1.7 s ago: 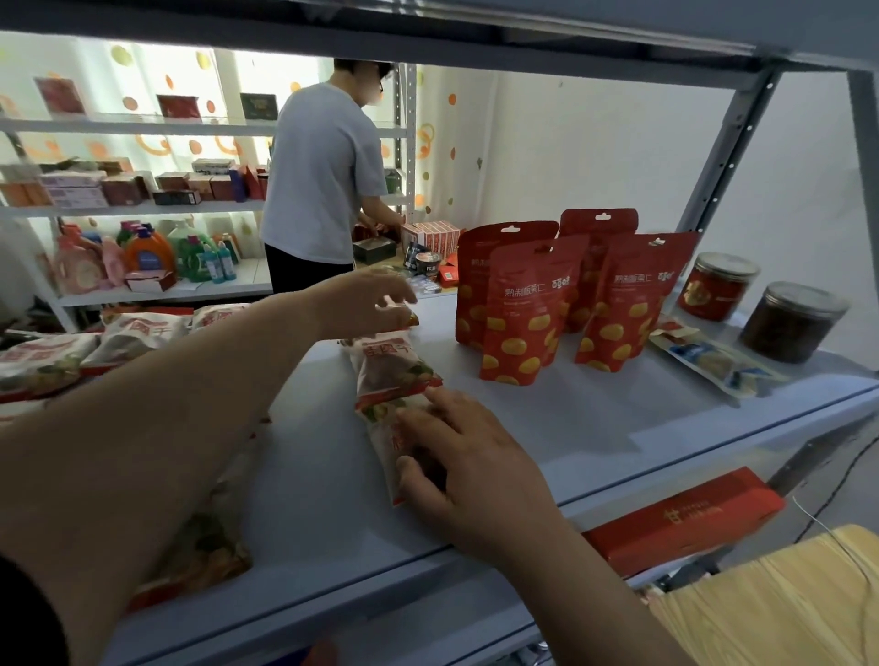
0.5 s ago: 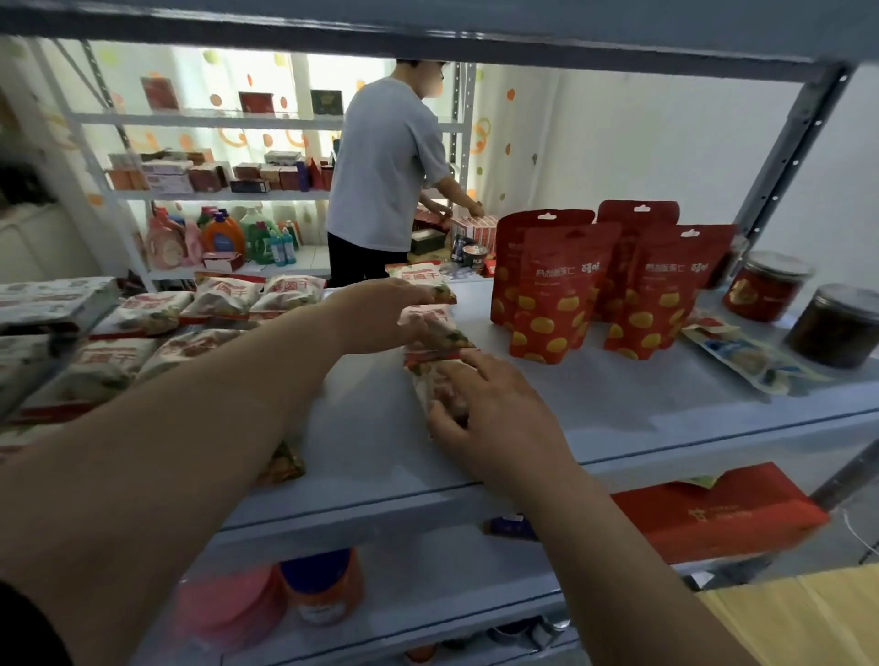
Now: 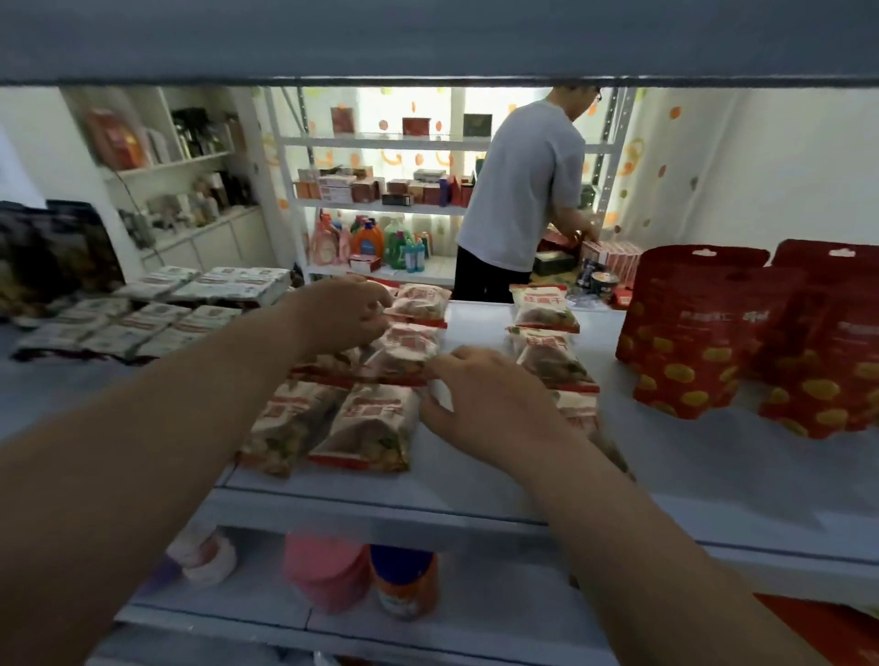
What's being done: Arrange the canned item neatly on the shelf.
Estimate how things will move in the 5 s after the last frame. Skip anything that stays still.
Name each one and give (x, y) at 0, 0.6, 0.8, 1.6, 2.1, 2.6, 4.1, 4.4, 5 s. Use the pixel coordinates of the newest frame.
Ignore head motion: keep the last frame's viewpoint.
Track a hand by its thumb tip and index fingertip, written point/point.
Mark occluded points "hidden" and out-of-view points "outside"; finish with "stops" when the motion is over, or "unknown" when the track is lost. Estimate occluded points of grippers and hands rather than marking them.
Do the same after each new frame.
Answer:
white and red dried longan bag: (368, 426) (381, 443) (396, 442) (430, 437) (420, 419) (419, 417) (439, 423) stops
white and red dried longan bag: (402, 352) (394, 345) (409, 346) (431, 342) (455, 356) stops
white and red dried longan bag: (419, 303) (431, 313) (447, 316) (468, 312) (459, 303) stops
white and red dried longan bag: (327, 364) (327, 364) (327, 364) (327, 364) (327, 364) (327, 364) (340, 346) (365, 344) (370, 342)
white and red dried longan bag: (378, 290) (378, 290) (378, 290) (378, 290) (378, 290) (378, 290) (382, 303) (394, 305) (397, 305)
left hand: (385, 321)/(389, 309) (424, 311)/(437, 307) (439, 309)/(444, 313) (462, 302)/(477, 286) (461, 350)/(472, 332) (463, 360)/(474, 331) (362, 299)/(383, 298) (377, 301)/(402, 295) (382, 304)/(406, 300)
right hand: (421, 391)/(431, 381) (360, 376)/(387, 334) (376, 373)/(408, 334) (402, 368)/(433, 334) (402, 422)/(435, 379) (398, 421)/(437, 379) (288, 369)/(321, 333) (317, 360)/(351, 337) (320, 357)/(352, 336)

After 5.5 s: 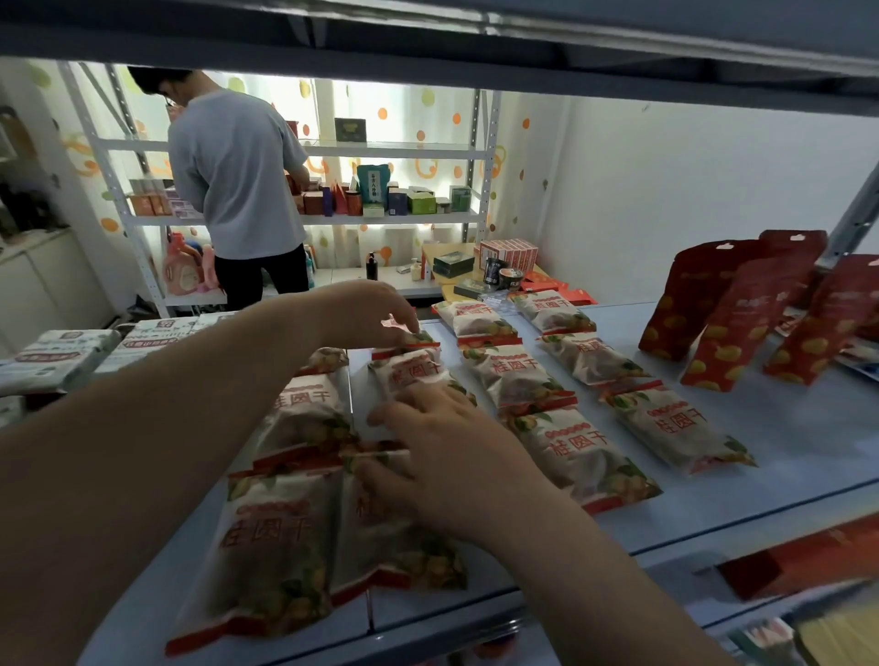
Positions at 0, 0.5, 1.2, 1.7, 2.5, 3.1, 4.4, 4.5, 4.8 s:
white and red dried longan bag: (584, 457) (584, 457) (564, 460) (571, 459) (586, 463) (573, 466) stops
white and red dried longan bag: (396, 522) (435, 501) (476, 506) (479, 485) (486, 486) (461, 485) stops
white and red dried longan bag: (264, 552) (264, 552) (264, 552) (264, 552) (264, 552) (267, 558) (304, 552) (310, 553) (321, 542)
left hand: (408, 337)/(420, 332) (421, 376)/(439, 351) (503, 436)/(500, 403) (533, 513)/(481, 441) (511, 486)/(474, 427) (311, 503)/(313, 453) (328, 530)/(338, 469) (330, 535)/(340, 472) (337, 524)/(341, 463)
right hand: (356, 459)/(368, 410) (415, 498)/(409, 457) (547, 456)/(524, 419) (571, 492)/(552, 441) (566, 487)/(541, 440) (350, 380)/(329, 362) (307, 411)/(284, 383) stops

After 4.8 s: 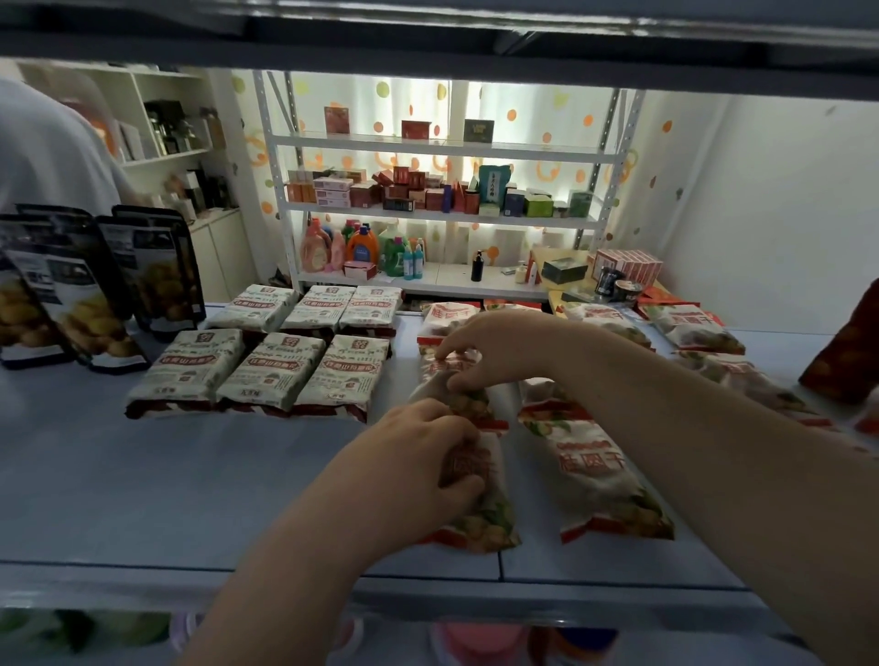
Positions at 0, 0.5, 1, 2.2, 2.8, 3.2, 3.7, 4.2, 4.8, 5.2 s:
white and red dried longan bag: (467, 490) (466, 487) (454, 490) (450, 472) (454, 478) (444, 485) stops
white and red dried longan bag: (460, 384) (459, 383) (453, 380) (454, 388) (444, 385) (440, 368) (440, 368) (440, 368) (440, 368) (450, 382)
white snack pack with brown ends: (345, 373) (345, 373) (345, 373) (345, 373) (345, 373) (345, 373) (345, 373) (340, 375) (349, 409) (356, 409)
white snack pack with brown ends: (371, 308) (371, 308) (371, 308) (371, 308) (371, 308) (371, 308) (371, 308) (380, 312) (377, 331) (369, 336)
left hand: (484, 478)/(483, 428) (477, 465)/(480, 421) (454, 314)/(479, 297) (464, 371)/(480, 357) (460, 375)/(472, 357) (414, 345)/(427, 324) (300, 321)/(312, 305) (367, 314)/(382, 305) (361, 333)/(381, 321) (369, 351)/(394, 330)
right hand: (446, 380)/(431, 355) (447, 371)/(440, 343) (409, 435)/(432, 374) (389, 486)/(424, 430) (397, 499)/(427, 440) (413, 479)/(428, 434) (337, 394)/(357, 370) (312, 408)/(324, 351) (320, 445)/(321, 378) (426, 373)/(406, 347)

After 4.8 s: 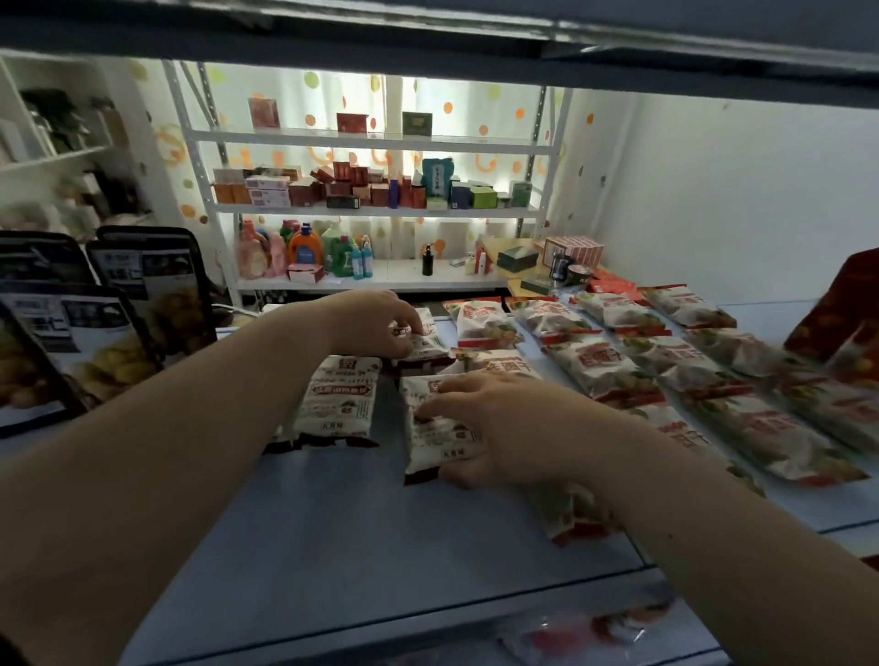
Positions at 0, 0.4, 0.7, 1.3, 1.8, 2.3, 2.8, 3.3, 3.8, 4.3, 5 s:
white and red dried longan bag: (570, 497) (570, 497) (570, 497) (557, 478) (560, 478) (583, 480) stops
white and red dried longan bag: (497, 365) (514, 384) (513, 385) (521, 389) stops
white snack pack with brown ends: (338, 401) (338, 401) (338, 401) (338, 401) (338, 401) (338, 401) (338, 401) (338, 401) (351, 403) (358, 427) (360, 427)
white snack pack with brown ends: (420, 341) (437, 348) (420, 336) (420, 336) (420, 336) (420, 336) (435, 341) (442, 341) (435, 349) stops
white snack pack with brown ends: (356, 321) (356, 321) (356, 321) (356, 321) (356, 321) (356, 321) (356, 321) (356, 321) (352, 327) (351, 336) (351, 347)
left hand: (414, 345)/(426, 330) (452, 364)/(469, 340) (474, 421)/(485, 395) (489, 462)/(495, 407) (476, 463)/(497, 426) (460, 455)/(484, 422) (461, 453)/(486, 418) (472, 457)/(497, 411) (351, 451)/(379, 398) (361, 467)/(396, 409) (371, 473)/(405, 417)
right hand: (436, 468)/(408, 398) (504, 379)/(472, 354) (503, 386)/(483, 366) (536, 492)/(517, 422) (548, 491)/(530, 425) (459, 348)/(428, 324) (428, 349)/(402, 337) (430, 347)/(404, 341) (381, 331)/(352, 337) (368, 351)/(350, 341) (430, 463)/(393, 413)

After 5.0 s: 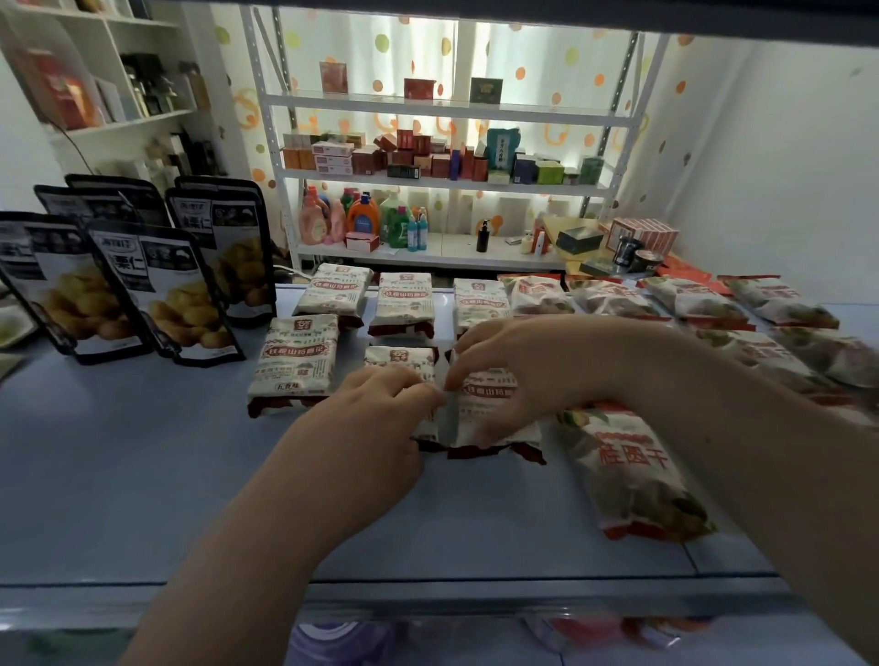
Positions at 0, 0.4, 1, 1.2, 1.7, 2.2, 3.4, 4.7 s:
white snack pack with brown ends: (494, 404) (503, 398) (500, 404) (500, 404) (500, 404) (500, 404) (492, 383) hidden
white snack pack with brown ends: (294, 363) (294, 363) (297, 355) (300, 365) (299, 382) (292, 386) (288, 392) (288, 392)
white snack pack with brown ends: (334, 291) (334, 291) (329, 291) (334, 295) (323, 300) (317, 304) stops
left hand: (410, 438)/(449, 387) (417, 436)/(455, 387) (310, 411)/(336, 359) (296, 418)/(338, 369) (291, 439)/(337, 388) (291, 445)/(335, 390) (409, 445)/(435, 391) (1, 251)/(25, 238)
right hand: (470, 435)/(437, 381) (480, 429)/(445, 369) (340, 296)/(320, 273) (349, 289)/(310, 278) (333, 299)/(297, 298) (339, 302)/(319, 286) (459, 429)/(475, 368) (163, 267)/(158, 247)

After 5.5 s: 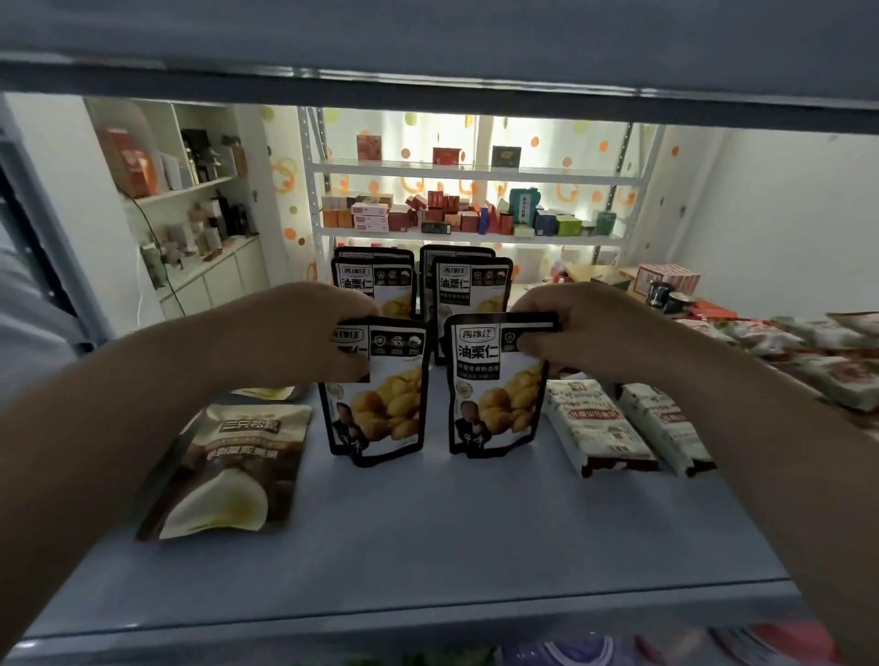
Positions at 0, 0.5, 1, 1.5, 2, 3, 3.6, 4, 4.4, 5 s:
black chestnut pouch: (471, 291) (471, 296) (468, 310) (480, 322) (485, 318) (477, 301) stops
black chestnut pouch: (378, 291) (380, 294) (378, 303) (378, 310) (378, 305) (390, 293) stops
right hand: (512, 340)/(507, 332) (490, 269)/(483, 250) (474, 278)/(466, 270) (490, 286)/(477, 283) (497, 286)/(478, 280) (474, 259)/(461, 258) (484, 269)/(475, 270) (484, 263)/(472, 255) (490, 322)/(472, 311) (497, 336)/(485, 328)

